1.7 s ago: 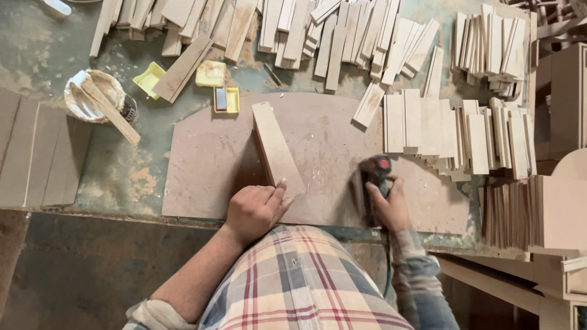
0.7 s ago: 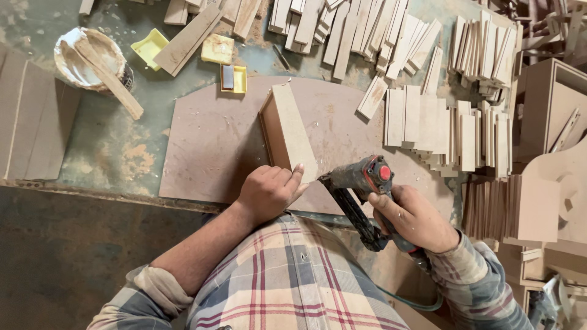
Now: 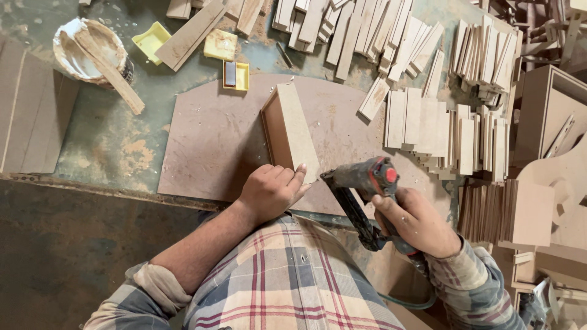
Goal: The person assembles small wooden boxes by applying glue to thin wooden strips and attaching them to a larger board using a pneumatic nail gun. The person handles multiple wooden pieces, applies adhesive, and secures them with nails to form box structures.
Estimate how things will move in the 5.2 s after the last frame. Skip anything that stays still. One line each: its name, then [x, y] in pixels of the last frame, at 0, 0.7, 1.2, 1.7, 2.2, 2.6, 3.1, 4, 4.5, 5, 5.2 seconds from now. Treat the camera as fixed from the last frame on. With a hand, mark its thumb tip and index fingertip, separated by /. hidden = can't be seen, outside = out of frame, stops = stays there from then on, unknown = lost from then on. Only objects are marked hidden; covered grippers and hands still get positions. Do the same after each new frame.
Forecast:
small wooden box: [289, 133] [289, 131] [286, 130] [283, 136] [296, 147] [299, 150] [290, 122] [289, 126] [293, 127] [297, 120] [292, 120]
pneumatic nail gun: [367, 192] [359, 194] [349, 193] [387, 179] [375, 180] [383, 184] [383, 184] [383, 184] [383, 184] [375, 172] [372, 174]
left hand: [306, 186]/[302, 168] [301, 195]/[305, 167] [304, 193]/[307, 165] [294, 195]/[288, 169] [264, 180]/[275, 133] [302, 124]/[316, 119] [285, 190]/[286, 162] [286, 181]/[290, 172] [302, 181]/[290, 176] [285, 177]/[293, 164] [290, 171]/[293, 166]
right hand: [377, 195]/[387, 225] [367, 197]/[384, 227] [358, 195]/[374, 219] [389, 181]/[391, 182] [348, 185]/[369, 156] [317, 184]/[318, 172] [302, 184]/[305, 164] [301, 176]/[302, 169] [322, 186]/[326, 166] [349, 179]/[373, 164] [346, 177]/[369, 166]

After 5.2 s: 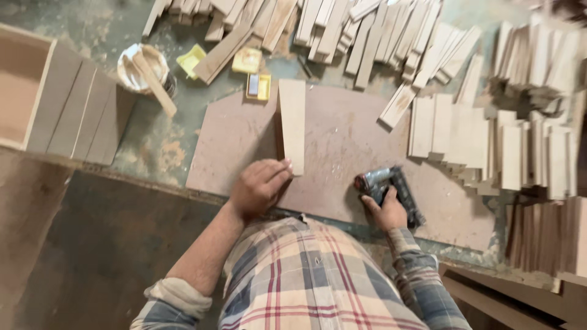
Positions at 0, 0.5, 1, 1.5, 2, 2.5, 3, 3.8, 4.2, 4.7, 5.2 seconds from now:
small wooden box: [291, 126] [283, 129] [283, 127] [284, 126] [285, 127] [284, 128] [284, 128] [264, 127] [297, 142] [305, 139] [307, 141]
pneumatic nail gun: [388, 192] [330, 186] [321, 188] [320, 189] [317, 191] [325, 190] [327, 191] [352, 166] [347, 166] stops
left hand: [288, 174]/[290, 168] [281, 175]/[279, 178] [281, 178]/[282, 178] [283, 178]/[282, 177] [288, 179]/[288, 165] [287, 175]/[287, 165] [287, 176]/[289, 165] [273, 168]/[237, 126] [260, 166]/[272, 156] [285, 186]/[290, 171] [285, 188]/[290, 178]
right hand: [363, 194]/[390, 185] [362, 186]/[348, 218] [347, 188]/[341, 221] [344, 189]/[343, 226] [345, 189]/[339, 220] [355, 188]/[342, 211] [356, 191]/[342, 207] [346, 177]/[365, 169] [326, 176]/[330, 154] [298, 192]/[300, 168] [300, 193]/[303, 162]

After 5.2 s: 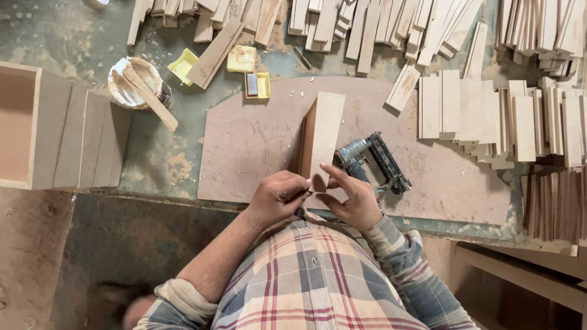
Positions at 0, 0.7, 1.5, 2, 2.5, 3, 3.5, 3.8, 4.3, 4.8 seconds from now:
pneumatic nail gun: [371, 163] [372, 165] [363, 209] [367, 214] [470, 203] [564, 229] [475, 204] [436, 203] [399, 184] [400, 186]
left hand: [306, 192]/[309, 182] [309, 195]/[316, 186] [313, 189]/[307, 192] [313, 191]/[310, 189] [353, 226]/[354, 174] [412, 222]/[407, 193] [310, 169]/[307, 144] [199, 141]/[189, 130] [261, 88]/[252, 74] [254, 80]/[245, 67]
right hand: [322, 194]/[321, 164] [352, 186]/[380, 161] [382, 214]/[379, 240] [384, 218]/[379, 243] [528, 259]/[451, 208] outside/[519, 244] [503, 196]/[478, 195] [457, 188]/[435, 197] [424, 171]/[406, 178] [420, 175]/[400, 186]

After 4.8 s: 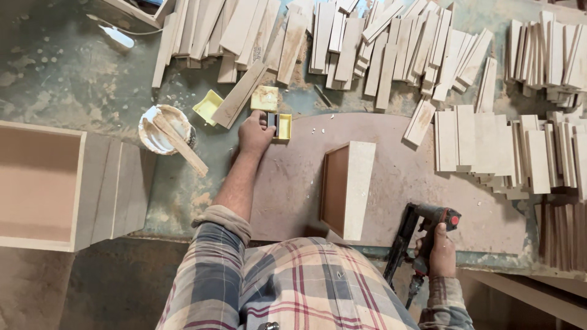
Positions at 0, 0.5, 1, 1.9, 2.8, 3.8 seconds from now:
pneumatic nail gun: [424, 234] [424, 234] [424, 233] [422, 234] [409, 223] [393, 232]
copper-colored strip of nails: hidden hidden hidden hidden [336, 290] [390, 279]
left hand: [273, 128]/[265, 116] [266, 128]/[270, 118] [266, 133]/[269, 121] [262, 128]/[262, 123] [317, 273]/[316, 255] [370, 274]/[362, 260]
right hand: [443, 222]/[423, 231] [446, 222]/[424, 227] [449, 224]/[427, 230] [448, 223]/[426, 230] [426, 208]/[412, 223] [402, 224]/[402, 238]

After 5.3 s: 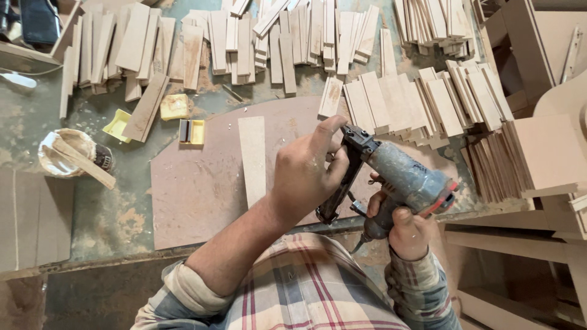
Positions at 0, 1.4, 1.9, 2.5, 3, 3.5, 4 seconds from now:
small wooden box: [253, 160] [253, 160] [253, 160] [253, 160] [255, 166] [260, 161] [266, 161]
pneumatic nail gun: [390, 182] [449, 169] [451, 187] [417, 180] [352, 216] [309, 214] [314, 207]
left hand: [338, 148]/[343, 118] [318, 163]/[342, 160] [319, 158]/[359, 130] [276, 159]/[284, 129] [256, 217]/[253, 207] [258, 209]/[261, 202] [271, 213]/[269, 203]
right hand: [402, 209]/[391, 170] [505, 201]/[427, 200] [510, 223]/[433, 185] [431, 208]/[410, 166] [351, 214]/[363, 231] [315, 216]/[331, 238] [321, 206]/[333, 230]

